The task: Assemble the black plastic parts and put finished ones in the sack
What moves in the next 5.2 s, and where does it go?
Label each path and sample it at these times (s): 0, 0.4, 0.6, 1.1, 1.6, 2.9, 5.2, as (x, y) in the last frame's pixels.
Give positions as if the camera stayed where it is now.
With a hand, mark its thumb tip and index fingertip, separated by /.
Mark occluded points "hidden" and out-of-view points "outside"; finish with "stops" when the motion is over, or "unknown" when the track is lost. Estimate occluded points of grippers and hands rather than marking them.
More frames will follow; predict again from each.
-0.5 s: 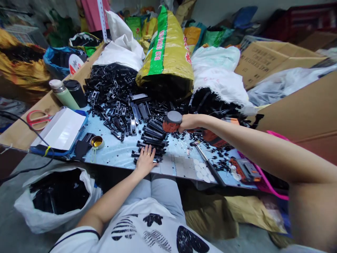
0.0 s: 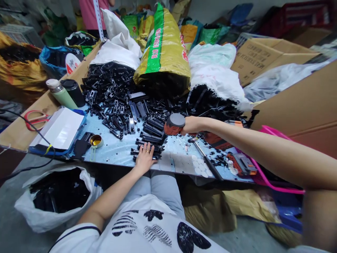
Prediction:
orange and gray cordless drill: (192, 129) (193, 130) (194, 130) (193, 138) (191, 145) hidden hidden
bunch of assembled black plastic parts: (152, 138) (152, 138) (152, 138) (152, 138) (152, 138) (152, 138) (57, 197)
left hand: (157, 160)/(154, 146) (157, 161)/(154, 146) (157, 160)/(154, 146) (156, 161)/(153, 146) (156, 161)/(153, 147) (161, 159)/(158, 158) (44, 205)/(57, 197)

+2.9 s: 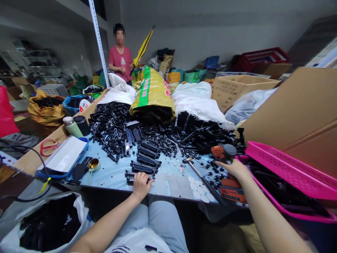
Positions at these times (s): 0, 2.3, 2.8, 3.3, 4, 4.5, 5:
bunch of assembled black plastic parts: (145, 162) (46, 226) hidden hidden hidden hidden hidden
open white woven sack: (47, 223) (47, 223) (45, 237) (30, 246) hidden hidden (67, 204)
left hand: (152, 179)/(149, 179) (31, 232)/(45, 225) (14, 229)/(0, 240) outside (134, 196)/(136, 192) (149, 193)/(151, 189) (138, 167)/(139, 164)

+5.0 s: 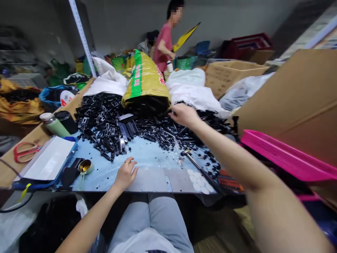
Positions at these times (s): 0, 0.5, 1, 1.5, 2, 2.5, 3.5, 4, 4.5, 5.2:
long black plastic housing: hidden hidden (143, 109) (153, 173) (152, 173) (151, 172) (148, 176) (143, 177) stops
small black plastic latch piece: hidden hidden hidden (129, 156) (142, 167) (145, 165) hidden hidden hidden hidden
black plastic lever strip: hidden hidden hidden hidden hidden hidden hidden hidden (192, 164) (160, 183)
left hand: (136, 166)/(137, 162) (105, 125)/(105, 124) (101, 123)/(99, 123) (127, 155)/(127, 160) (143, 170)/(143, 163) (144, 167)/(145, 159) (147, 176)/(152, 172) (145, 178)/(148, 173) (147, 178)/(149, 173) (158, 186)/(154, 173)
right hand: (163, 116)/(163, 112) (141, 114)/(142, 112) (139, 115)/(142, 112) (155, 175)/(155, 167) (150, 167)/(145, 159) (149, 172)/(147, 159) (188, 128)/(187, 129) (197, 136)/(198, 132) (189, 159)/(195, 159) (165, 186)/(167, 182)

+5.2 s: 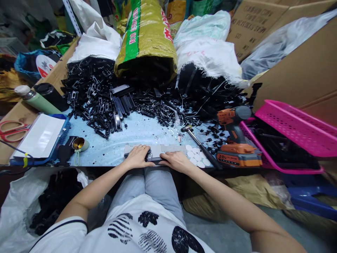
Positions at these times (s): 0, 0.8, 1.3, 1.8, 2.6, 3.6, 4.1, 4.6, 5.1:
long black plastic housing: (138, 155) (140, 153) (140, 153) (140, 153) (140, 153) (140, 153) (141, 154) (144, 153) (144, 151)
black plastic lever strip: (157, 159) (160, 154) stops
thin white strip: (173, 115) (173, 116) (220, 108) hidden hidden hidden hidden hidden hidden
left hand: (153, 163)/(151, 150) (156, 160)/(152, 150) (142, 143)/(140, 138) (139, 134)/(136, 129) (140, 113)/(143, 110) (126, 155)/(129, 153) (128, 155)/(130, 152) (151, 159)/(150, 149) (152, 157)/(150, 148)
right hand: (161, 162)/(164, 158) (168, 124)/(170, 124) (249, 129)/(246, 128) unknown

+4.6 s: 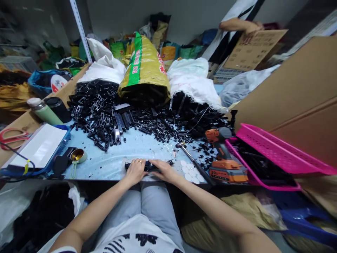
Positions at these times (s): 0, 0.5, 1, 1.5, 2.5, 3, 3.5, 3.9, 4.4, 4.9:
long black plastic housing: (141, 166) (141, 164) (141, 165) (141, 165) (141, 166) (143, 169) (161, 195) (139, 138) (136, 137) (136, 137)
black plastic lever strip: (158, 166) (158, 166) (156, 167) (156, 168) (157, 171) (155, 172) hidden hidden hidden hidden
long black plastic housing: hidden hidden hidden hidden hidden hidden hidden (165, 122) (164, 130) (149, 159)
left hand: (148, 172)/(147, 162) (149, 170)/(147, 161) (149, 171)/(147, 163) (148, 174)/(146, 163) (137, 170)/(137, 164) (142, 163)/(135, 167) (149, 194)/(156, 178) (147, 132)/(144, 126) (146, 121)/(146, 120) (137, 154)/(138, 149)
right hand: (152, 172)/(149, 161) (153, 170)/(149, 160) (154, 171)/(149, 163) (154, 172)/(149, 164) (143, 172)/(143, 161) (158, 173)/(165, 173) (156, 170)/(141, 165) (165, 124)/(168, 124) (163, 132)/(163, 129) (147, 156)/(144, 149)

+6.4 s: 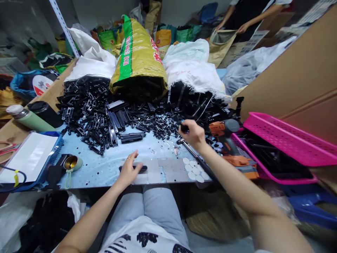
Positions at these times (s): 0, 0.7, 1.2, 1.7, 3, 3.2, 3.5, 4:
black plastic lever strip: (185, 129) (154, 180) (154, 176) (152, 176) (158, 171) stops
left hand: (140, 161)/(137, 150) (142, 169)/(144, 165) (150, 183)/(146, 165) (149, 180)/(144, 168) (129, 133)/(131, 129) (122, 154)/(125, 151) (124, 163)/(128, 158) (127, 166)/(130, 162)
right hand: (179, 129)/(181, 127) (159, 183)/(160, 177) (155, 179)/(159, 175) (154, 179)/(158, 174) (164, 137)/(164, 135) (156, 156)/(155, 155) (152, 165)/(149, 164) (153, 169)/(149, 165)

